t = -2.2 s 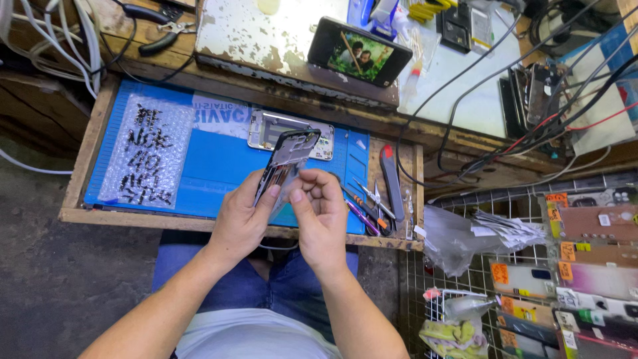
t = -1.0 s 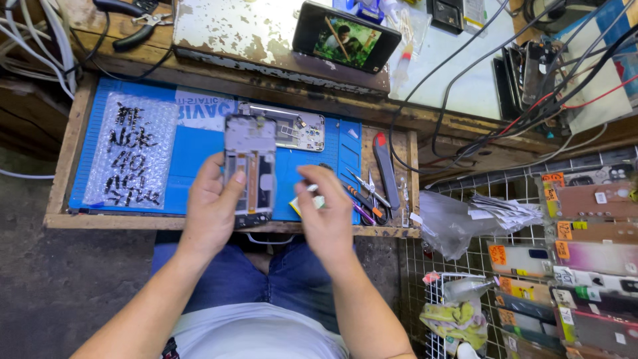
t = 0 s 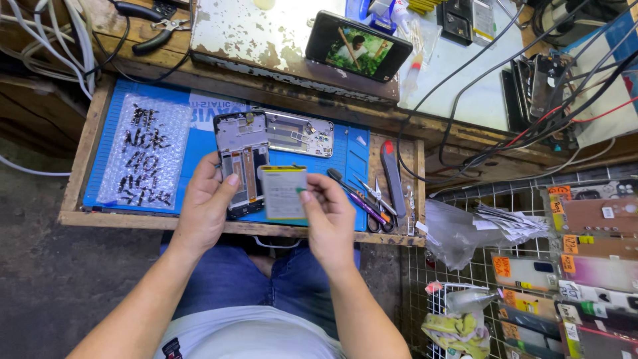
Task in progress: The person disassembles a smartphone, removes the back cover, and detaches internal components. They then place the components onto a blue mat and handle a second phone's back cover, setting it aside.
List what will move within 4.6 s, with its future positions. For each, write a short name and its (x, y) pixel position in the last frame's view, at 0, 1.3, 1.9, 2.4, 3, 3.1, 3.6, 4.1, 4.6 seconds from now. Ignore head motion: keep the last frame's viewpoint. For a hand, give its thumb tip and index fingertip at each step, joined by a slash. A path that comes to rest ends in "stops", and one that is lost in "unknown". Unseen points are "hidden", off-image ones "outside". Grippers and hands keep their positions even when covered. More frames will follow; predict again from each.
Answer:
black smartphone body with screen: (244, 164) (247, 164) (242, 167) (242, 171) (246, 172) (250, 174) (289, 191) (267, 191) (268, 198)
white phone battery with yellow edges: (285, 192) (237, 181) (229, 181) (232, 182) (243, 182) (251, 182) hidden hidden hidden
left hand: (236, 177)/(237, 151) (235, 177)/(243, 154) (239, 177)/(237, 153) (238, 179)/(238, 156) (249, 182)/(247, 165) (251, 183)/(251, 167) (250, 206)/(273, 183) (253, 216)/(276, 194) (259, 218)/(282, 197)
right hand: (303, 194)/(305, 177) (268, 184)/(270, 167) (268, 181)/(267, 161) (261, 181)/(262, 161) (271, 185)/(268, 169) (270, 186)/(271, 168) (277, 208)/(277, 163) (317, 182)/(312, 164) (302, 193)/(285, 182)

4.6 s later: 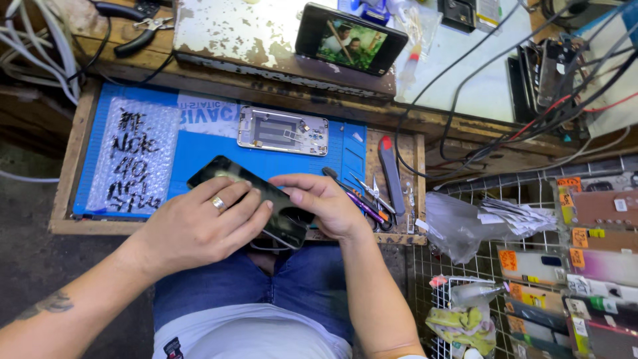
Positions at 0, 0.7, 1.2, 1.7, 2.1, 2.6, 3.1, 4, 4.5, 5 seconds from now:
black smartphone body with screen: (253, 202) (264, 187) (269, 182) (263, 199) (264, 198) (264, 195) stops
left hand: (243, 227)/(265, 203) (246, 218)/(266, 189) (237, 189)/(249, 172) (246, 227)/(251, 204) (248, 227)/(253, 199) (241, 224)/(252, 198) (242, 213)/(250, 196) (228, 205)/(252, 193) (223, 206)/(252, 193) (241, 217)/(252, 195)
right hand: (291, 195)/(273, 182) (295, 192)/(287, 170) (299, 193)/(289, 175) (296, 224)/(283, 208) (297, 221)/(286, 197) (271, 221)/(258, 207) (274, 224)/(263, 213) (258, 218)/(256, 211) (247, 244)/(250, 225) (246, 246)/(249, 215)

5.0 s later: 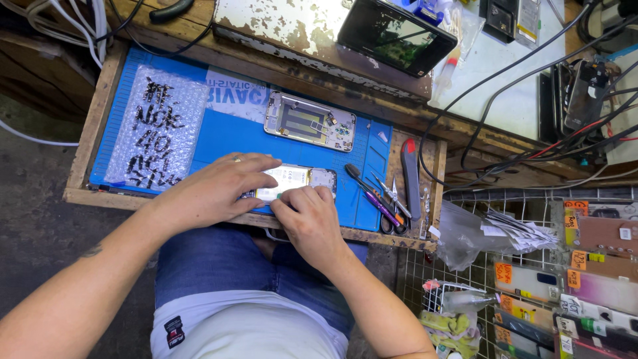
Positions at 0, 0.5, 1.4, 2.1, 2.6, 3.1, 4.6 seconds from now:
left hand: (261, 205)/(274, 184) (259, 205)/(274, 185) (271, 208)/(293, 178) (279, 211)/(297, 177) (281, 208)/(305, 159) (283, 186)/(312, 155) (260, 207)/(281, 160)
right hand: (263, 235)/(271, 205) (295, 221)/(280, 205) (326, 227)/(307, 208) (328, 226)/(313, 210) (327, 215)/(324, 200) (318, 204)/(333, 161) (315, 222)/(320, 191)

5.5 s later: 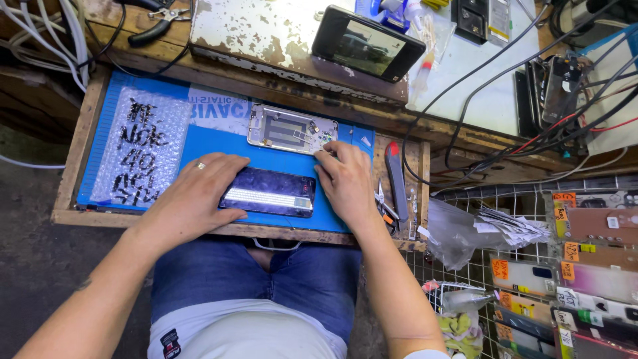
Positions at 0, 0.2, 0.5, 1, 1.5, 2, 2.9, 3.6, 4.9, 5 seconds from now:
small SIM card tray: (298, 135) (298, 135) (298, 135) (298, 135) (298, 135) (298, 135) (298, 135) (302, 138) (285, 160) (286, 159)
left hand: (242, 215)/(243, 159) (241, 218)/(245, 161) (252, 215)/(257, 165) (230, 200)/(219, 157) (258, 215)/(267, 173) (255, 217)/(266, 186) (256, 154)/(252, 125) (253, 152)/(255, 108) (263, 147)/(258, 144) (259, 151)/(255, 147)
right hand: (317, 169)/(317, 155) (314, 176)/(315, 162) (285, 199)/(292, 171) (299, 194)/(306, 176) (314, 215)/(318, 200) (295, 222)/(302, 209) (311, 144)/(312, 126) (306, 149)/(304, 132) (293, 166)/(291, 159) (294, 165)/(291, 157)

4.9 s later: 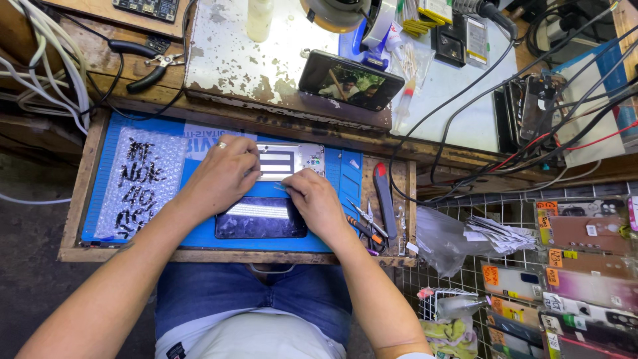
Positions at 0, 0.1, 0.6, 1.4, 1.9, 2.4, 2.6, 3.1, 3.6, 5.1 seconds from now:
left hand: (259, 174)/(254, 171) (255, 178)/(251, 175) (259, 184)/(252, 182) (256, 170)/(255, 163) (260, 155)/(258, 157) (268, 150)/(258, 150) (267, 147)/(258, 148) (263, 147)/(255, 153) (250, 190)/(243, 191) (243, 164)/(247, 132)
right hand: (288, 190)/(285, 183) (288, 189)/(286, 181) (290, 188)/(288, 179) (287, 191)/(283, 182) (285, 192)/(282, 182) (279, 192)/(279, 183) (278, 190)/(280, 184) (279, 191)/(279, 185) (280, 190)/(280, 185) (321, 171)/(324, 161)

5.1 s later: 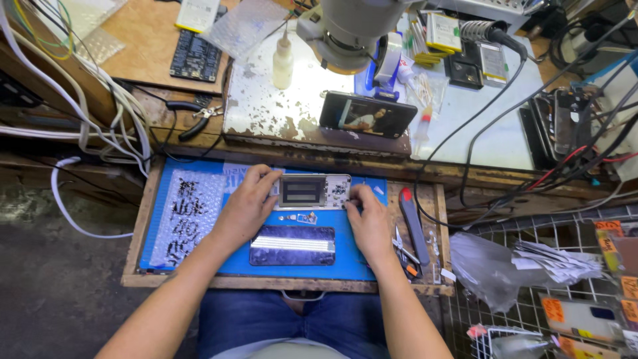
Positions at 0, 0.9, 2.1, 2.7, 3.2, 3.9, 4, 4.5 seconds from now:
silver phone back cover: (310, 190) (311, 191) (285, 204) (281, 203) (286, 211) (287, 196) (279, 191) (263, 191)
left hand: (277, 201)/(279, 172) (274, 196)/(276, 171) (261, 190)/(292, 197) (258, 189)/(290, 193) (265, 200)/(296, 203) (271, 207)/(289, 190) (266, 205)/(284, 183) (256, 206)/(263, 183)
right hand: (348, 204)/(351, 194) (349, 204)/(352, 200) (335, 207)/(335, 202) (322, 198)/(323, 185) (318, 200)/(321, 196) (346, 209)/(352, 208) (331, 216)/(334, 209) (308, 226)/(305, 209)

